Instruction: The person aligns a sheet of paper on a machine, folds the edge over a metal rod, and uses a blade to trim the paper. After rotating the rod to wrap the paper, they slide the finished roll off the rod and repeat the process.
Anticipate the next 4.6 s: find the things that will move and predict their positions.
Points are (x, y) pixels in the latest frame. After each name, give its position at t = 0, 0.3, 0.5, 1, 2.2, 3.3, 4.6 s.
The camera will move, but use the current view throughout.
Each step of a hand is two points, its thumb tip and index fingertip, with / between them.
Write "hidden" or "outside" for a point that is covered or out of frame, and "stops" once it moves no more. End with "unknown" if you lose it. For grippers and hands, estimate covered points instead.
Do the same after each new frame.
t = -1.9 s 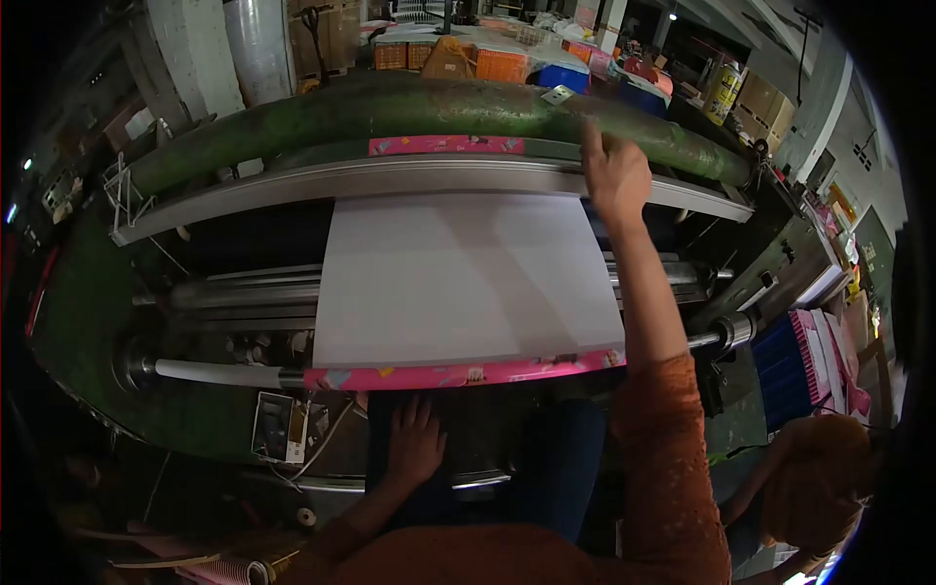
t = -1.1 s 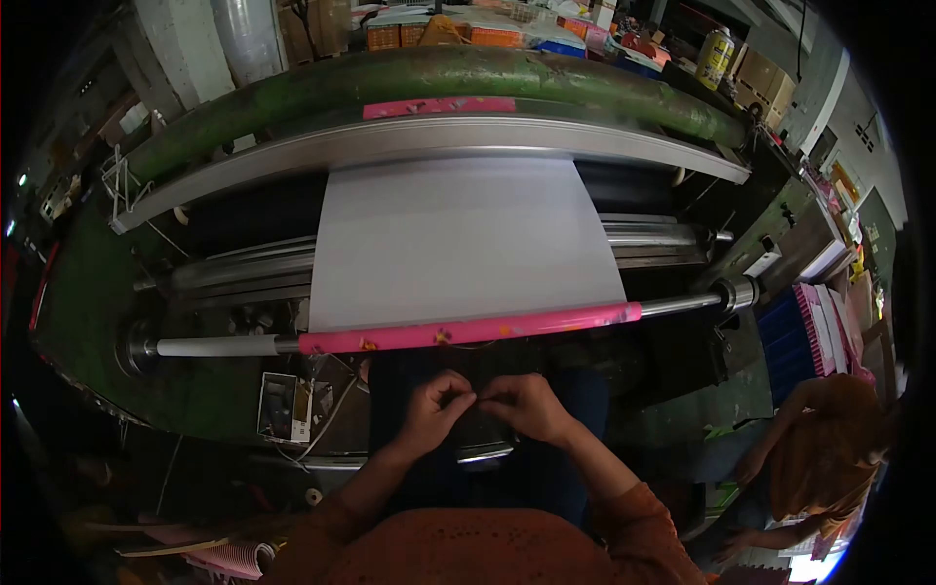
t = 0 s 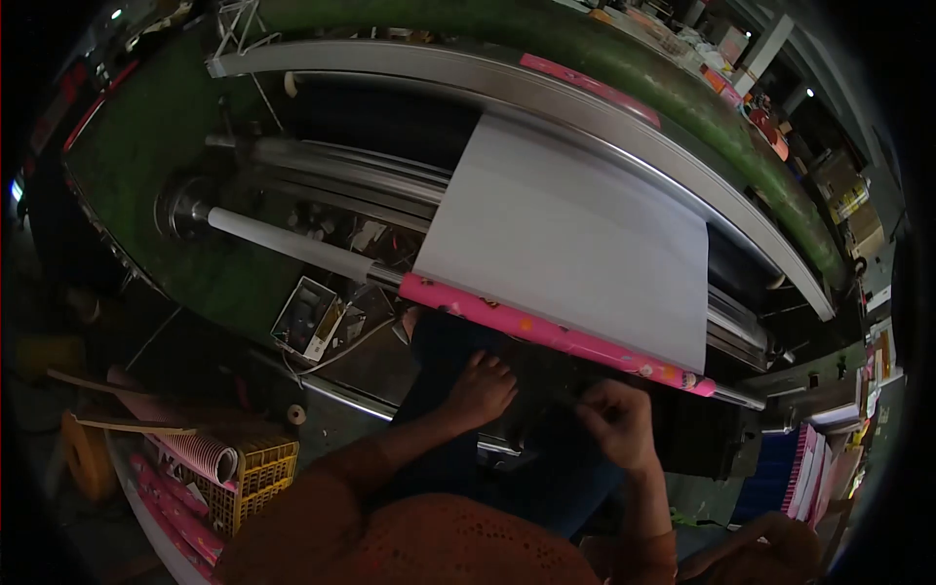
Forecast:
small metal blade: (567, 402) (452, 216) (443, 214) hidden (769, 414) (739, 123) (739, 123)
metal winding rod: (475, 307) (475, 307) (475, 307) (470, 357) (498, 324) (498, 324) (491, 322)
pink wrapping paper roll: (559, 336) (559, 336) (544, 339) (552, 341) (765, 411) outside hidden
left hand: (513, 394)/(504, 387) (520, 405)/(518, 393) (507, 353)/(506, 311) (494, 328)/(493, 311) (742, 415)/(744, 407) (447, 304)/(453, 300) (570, 350)/(565, 319)
right hand: (579, 411)/(587, 409) (473, 224)/(475, 219) (456, 222)/(458, 219) (479, 230)/(473, 226) (761, 424)/(763, 424) (679, 379)/(673, 377) (626, 356)/(644, 341)

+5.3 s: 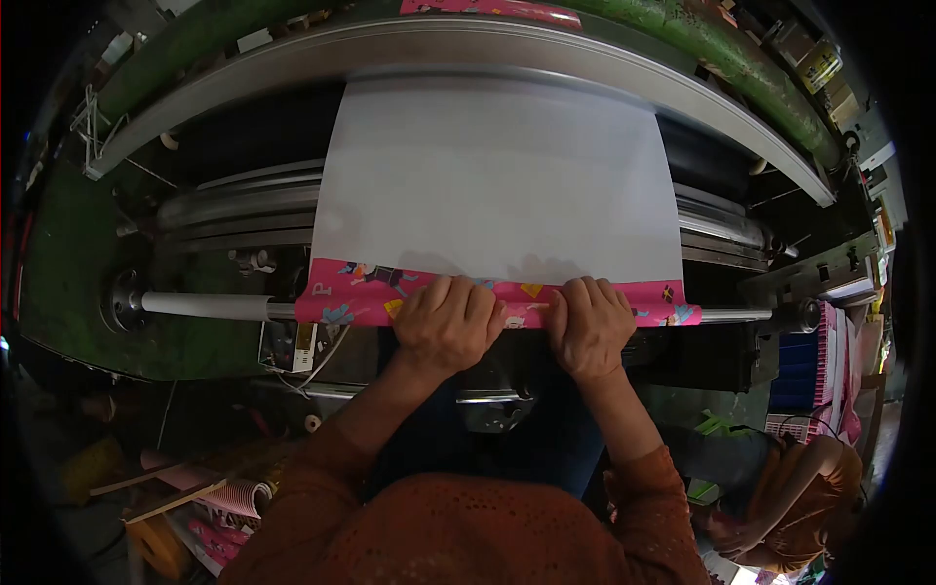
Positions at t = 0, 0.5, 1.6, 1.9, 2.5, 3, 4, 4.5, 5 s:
small metal blade: outside outside outside outside (546, 402) (482, 351) (325, 218) hidden hidden
metal winding rod: (453, 313) (473, 311) (478, 296) (478, 296) (478, 296) (478, 296) (478, 296) (438, 315) (478, 324)
pink wrapping paper roll: (500, 312) (517, 317) (506, 300) (506, 300) (506, 300) (506, 300) (506, 300) (480, 318) (539, 319)
left hand: (501, 300)/(472, 302) (540, 322)/(527, 267) (462, 364)/(459, 342) (462, 359)/(456, 344) (512, 388)/(514, 371) (465, 355)/(459, 341) (443, 375)/(424, 347) (415, 336)/(387, 307) (382, 319)/(380, 297)
right hand: (548, 294)/(568, 298) (554, 208)/(565, 173) (700, 106)/(698, 113) outside/(658, 15) (543, 400)/(541, 394) (569, 386)/(572, 383) (344, 216)/(345, 213) (333, 219)/(331, 219) (690, 251)/(694, 252)

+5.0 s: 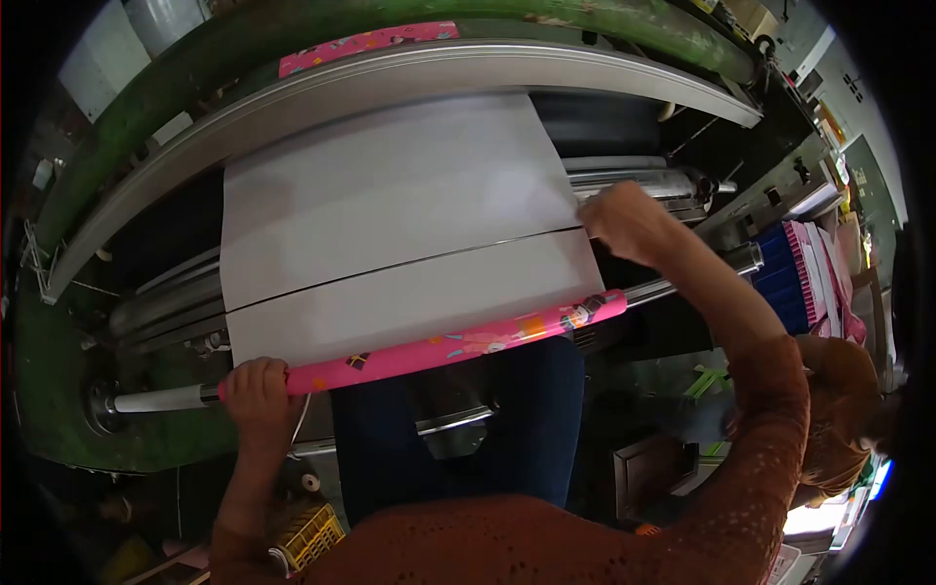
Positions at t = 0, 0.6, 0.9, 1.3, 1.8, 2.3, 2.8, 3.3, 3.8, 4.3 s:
small metal blade: hidden (669, 315) (759, 291) (502, 1) outside stops
pink and white wrapping paper sheet: (395, 190) (395, 190) (395, 190) (395, 190) (393, 211) (390, 230) (374, 215) (381, 213) (383, 217) (390, 224)
metal winding rod: (424, 354) (433, 306) (413, 312) (413, 312) (413, 312) (413, 312) (413, 312) (396, 311) (395, 335) (407, 354)
pink wrapping paper roll: (427, 352) (733, 304) (775, 271) (736, 578) (736, 578) (736, 578) hidden hidden hidden hidden
pink wrapping paper roll: hidden hidden hidden hidden hidden hidden hidden (411, 325) (416, 337) (419, 353)
left hand: (294, 383)/(280, 366) (619, 299)/(617, 298) (711, 307)/(722, 279) (471, 384)/(468, 366) (267, 354)/(271, 335) (253, 414)/(260, 400) (331, 427)/(319, 411) (399, 370)/(368, 346) (395, 345)/(363, 356) (376, 319)/(367, 314)
right hand: (597, 227)/(602, 226) (667, 320)/(671, 312) (747, 306)/(746, 303) (517, 28)/(517, 48) (480, 366)/(472, 364) (595, 350)/(606, 329) (563, 277)/(566, 271) (426, 356)/(440, 336) (420, 333)/(443, 328) (413, 298)/(415, 271)

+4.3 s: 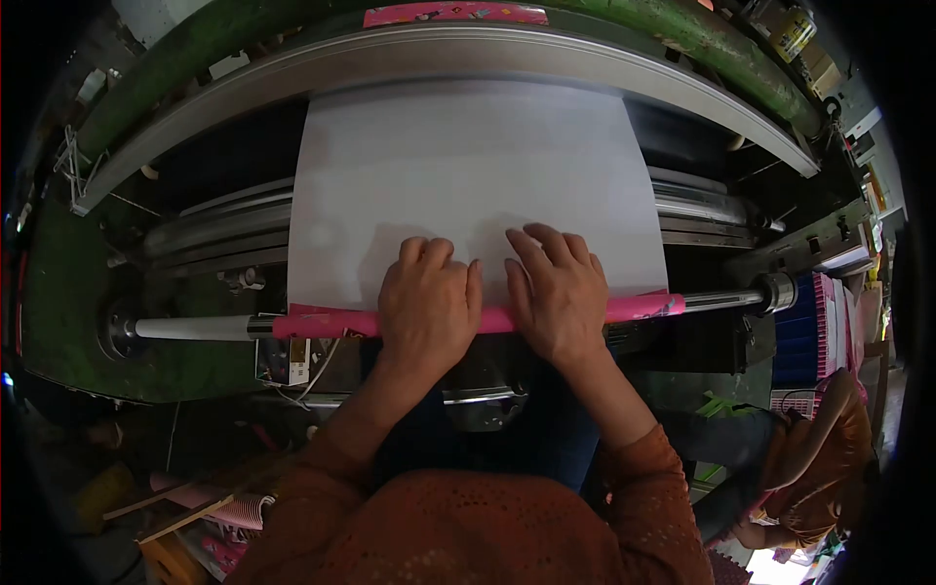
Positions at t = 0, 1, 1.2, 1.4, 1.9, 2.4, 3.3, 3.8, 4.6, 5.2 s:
small metal blade: outside outside outside outside (449, 274) (544, 379) (505, 369) (287, 241) (505, 269) (687, 303)
pink and white wrapping paper sheet: (471, 190) (475, 171) stops
metal winding rod: (453, 320) (450, 301) (450, 301) (450, 301) (450, 301) (450, 301) (450, 301) (450, 301) (467, 327) (519, 292)
pink wrapping paper roll: (483, 319) (483, 300) (483, 300) (483, 300) (483, 300) (483, 300) (483, 300) (378, 333) (499, 316) (654, 311)
left hand: (471, 275)/(460, 270) (501, 212)/(471, 150) (511, 380)/(517, 350) (444, 377)/(435, 349) (453, 374)/(451, 359) (479, 365)/(474, 359) (456, 357)/(445, 350) (401, 366)/(376, 340) (367, 334)/(356, 308) (497, 322)/(501, 302)
right hand: (513, 262)/(521, 236) (541, 281)/(570, 238) (550, 227)/(571, 196) (631, 14)/(638, 41) (482, 294)/(480, 290) (541, 377)/(543, 371) (512, 376)/(514, 370) (311, 235)/(312, 229) (559, 231)/(559, 228) (679, 315)/(688, 312)

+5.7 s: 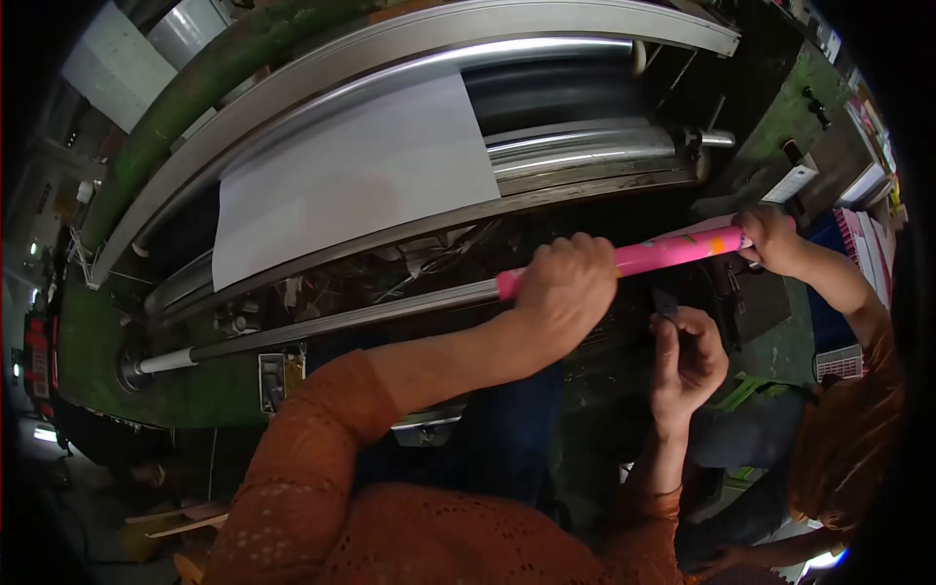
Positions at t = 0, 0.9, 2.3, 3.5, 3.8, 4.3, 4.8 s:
small metal blade: (665, 306) (238, 10) hidden hidden hidden hidden (222, 18)
pink and white wrapping paper sheet: (354, 175) (354, 175) (338, 209) (341, 222) (337, 210) stops
metal winding rod: (417, 304) (379, 313) (379, 313) (380, 334) (378, 319) (358, 309) (358, 309)
pink wrapping paper roll: (629, 260) (724, 584) hidden hidden hidden hidden hidden
pink wrapping paper roll: hidden hidden hidden (362, 332) (363, 321) (357, 310) (357, 310)
left hand: (589, 267)/(582, 265) (357, 343)/(363, 332) (284, 351)/(265, 327) (257, 298)/(261, 297) (285, 322)/(261, 288) (293, 295)/(264, 257) (347, 390)/(333, 368)
right hand: (663, 321)/(665, 322) (282, 4)/(299, 8) (416, 247)/(409, 235) (301, 283)/(308, 263) (300, 225)/(294, 188) (313, 242)/(312, 194) (269, 105)/(281, 95)

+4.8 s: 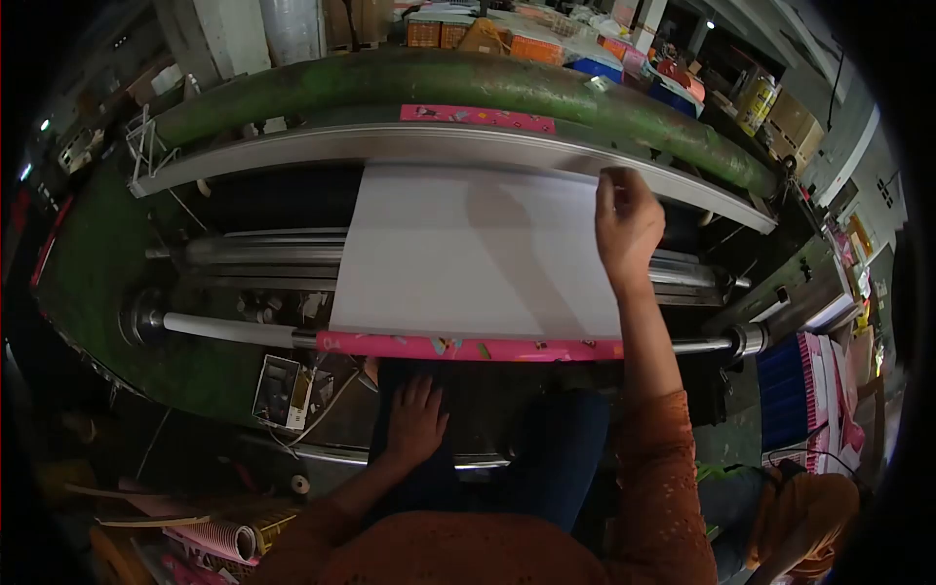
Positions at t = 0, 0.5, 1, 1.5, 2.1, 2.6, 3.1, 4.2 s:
small metal blade: (601, 83) (519, 160) (487, 423) (465, 397) (431, 355) (330, 275) hidden (685, 352)
metal winding rod: (446, 348) (446, 348) (446, 348) (446, 348) (446, 348) (387, 346) (430, 361) (544, 341)
pink wrapping paper roll: (483, 350) (483, 350) (483, 350) (483, 350) (483, 350) (452, 350) (473, 354) (625, 345)
left hand: (447, 416)/(438, 392) (447, 410)/(439, 392) (497, 424)/(490, 420) (449, 407)/(441, 399) (454, 409)/(446, 401) (407, 360)/(388, 327) (404, 368)/(392, 338) (581, 356)/(577, 344)
right hand: (605, 178)/(607, 175) (528, 179)/(522, 190) (506, 434)/(507, 430) (536, 430)/(537, 427) (464, 360)/(469, 356) (360, 273)/(361, 268) (355, 276)/(352, 273) (674, 365)/(678, 363)

